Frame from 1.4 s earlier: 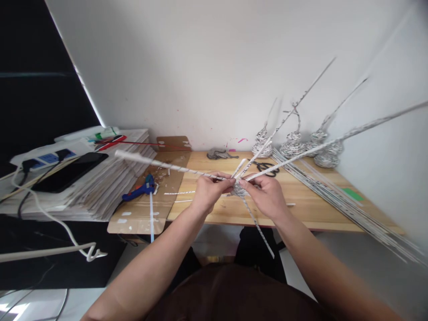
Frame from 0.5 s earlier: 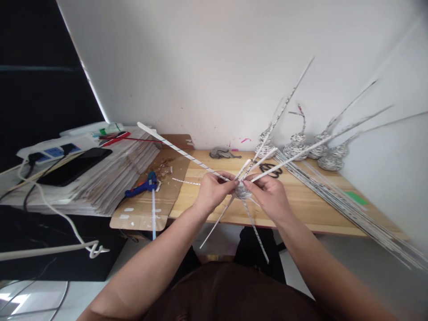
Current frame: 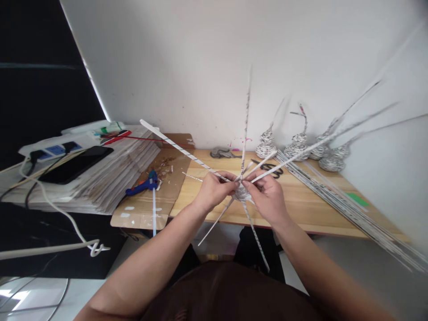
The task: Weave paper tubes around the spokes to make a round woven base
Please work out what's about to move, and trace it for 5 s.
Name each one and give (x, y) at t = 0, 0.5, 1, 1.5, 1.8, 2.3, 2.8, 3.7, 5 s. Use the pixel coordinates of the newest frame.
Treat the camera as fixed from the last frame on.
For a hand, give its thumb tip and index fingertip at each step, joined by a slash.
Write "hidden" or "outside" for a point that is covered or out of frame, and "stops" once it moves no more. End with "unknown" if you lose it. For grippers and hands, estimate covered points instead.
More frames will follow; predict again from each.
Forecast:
left hand: (241, 184)/(239, 183) (245, 182)/(239, 181) (242, 181)/(239, 182) (238, 186)/(244, 184) (239, 185)/(246, 182) (241, 177)/(237, 179) (239, 180)/(233, 175) (244, 181)/(236, 181) (248, 184)/(240, 186)

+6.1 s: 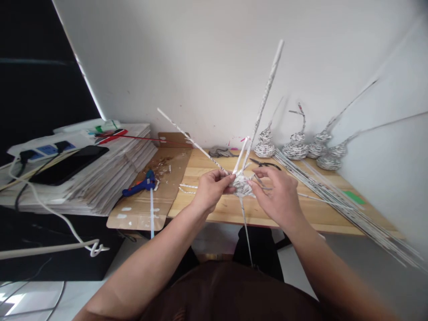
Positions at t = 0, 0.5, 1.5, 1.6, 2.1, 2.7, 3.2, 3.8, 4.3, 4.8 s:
woven paper-tube piece with spokes: (243, 185) (244, 185) (255, 194) (255, 196) (253, 196) (250, 197) (250, 196) (251, 199) (247, 193) (247, 193)
left hand: (239, 175)/(233, 179) (242, 174)/(238, 178) (252, 181)/(243, 180) (251, 182)/(243, 182) (247, 183)/(237, 183) (241, 186)/(245, 183) (246, 182)/(243, 186) (250, 188)/(243, 187) (246, 179)/(237, 183) (247, 180)/(241, 184)
right hand: (252, 180)/(257, 171) (249, 185)/(250, 172) (252, 181)/(248, 184) (251, 180)/(250, 183) (249, 178)/(252, 182) (247, 182)/(244, 182) (252, 181)/(248, 181) (250, 184)/(244, 183) (247, 182)/(249, 182) (247, 180)/(250, 180)

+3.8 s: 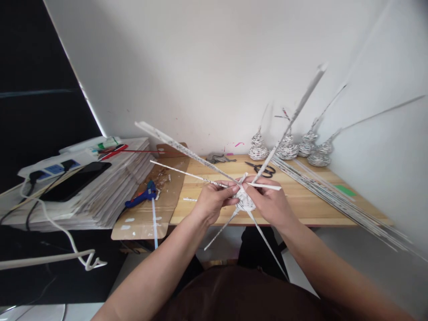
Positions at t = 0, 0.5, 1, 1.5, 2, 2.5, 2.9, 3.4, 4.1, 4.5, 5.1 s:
woven paper-tube piece with spokes: (245, 198) (241, 193) (241, 193) (237, 189) (232, 184) (236, 189) (242, 195) stops
left hand: (243, 188)/(237, 187) (239, 180)/(231, 185) (240, 181)/(236, 185) (232, 180)/(229, 184) (226, 175)/(223, 178) (232, 178)/(228, 180) (242, 183)/(236, 184) (240, 181)/(234, 184) (244, 184)/(240, 181) (242, 184)/(239, 182) (241, 185)/(237, 175)
right hand: (242, 184)/(238, 184) (240, 183)/(242, 183) (240, 181)/(243, 181) (242, 182)/(240, 176) (238, 189)/(234, 188) (236, 188)/(237, 187) (239, 181)/(238, 180) (247, 176)/(245, 181) (248, 177)/(246, 182) (246, 177)/(244, 177) (241, 177)/(240, 179)

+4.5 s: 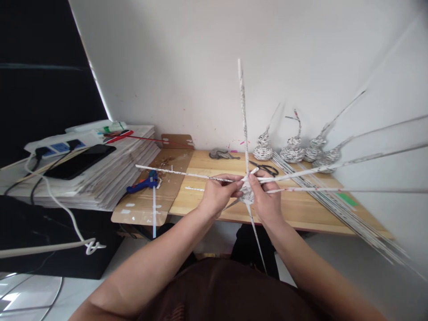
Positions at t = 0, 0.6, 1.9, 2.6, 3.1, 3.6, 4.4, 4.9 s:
woven paper-tube piece with spokes: (247, 191) (246, 192) (247, 192) (246, 192) (245, 193) (240, 188) (235, 191) (238, 193)
left hand: (246, 181)/(243, 180) (245, 182)/(241, 172) (249, 179)/(240, 181) (247, 180)/(238, 183) (250, 183)/(244, 182) (240, 179)/(236, 182) stops
right hand: (250, 175)/(248, 175) (246, 175)/(244, 177) (248, 176)/(245, 179) (249, 176)/(247, 180) (246, 179)/(245, 181) (243, 183)/(242, 181) (238, 186)/(237, 185) (249, 182)/(250, 180)

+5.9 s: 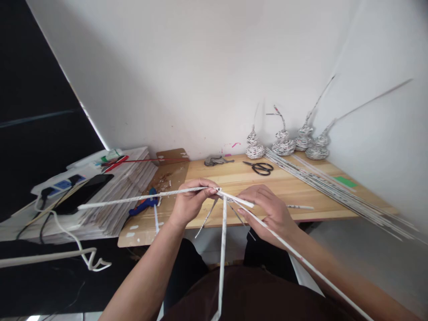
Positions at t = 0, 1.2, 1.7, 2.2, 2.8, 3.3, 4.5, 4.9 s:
woven paper-tube piece with spokes: (221, 196) hidden (188, 210) (191, 217) (166, 221) (157, 222) (123, 261) (108, 262)
single rolled paper tube: hidden hidden hidden (298, 160) (209, 125) (216, 175) (236, 163) (236, 167)
right hand: (243, 210)/(237, 200) (382, 209)/(377, 208) (377, 201)/(379, 204) (291, 204)/(289, 204) (179, 186)/(178, 184) (167, 196)/(167, 195) (202, 174)/(202, 177) (146, 210)/(142, 210)

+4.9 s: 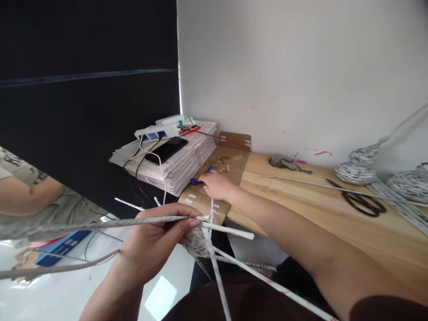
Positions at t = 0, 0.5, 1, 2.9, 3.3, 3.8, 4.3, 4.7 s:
woven paper-tube piece with spokes: (198, 239) (197, 235) (199, 227) (217, 223) (218, 224) (221, 225) (231, 216) (230, 215)
blue hot glue gun: (202, 178) (217, 177) (237, 187) (227, 190) (231, 190) (234, 188) (275, 177) (266, 177)
brown cardboard sheet: (224, 169) (227, 180) (237, 181) (224, 171) stops
left hand: (198, 220)/(200, 217) (199, 217)/(199, 214) (201, 211)/(200, 208) (215, 207)/(214, 202) (220, 209)/(216, 206) (222, 210)/(221, 208) (236, 201)/(234, 201) (233, 200)/(232, 201)
right hand: (206, 186)/(202, 184) (221, 180)/(216, 181) (238, 205)/(230, 204) (220, 225)/(216, 212) (237, 206)/(233, 192) (238, 194)/(235, 199) (274, 194)/(266, 191) (270, 184)/(262, 190)

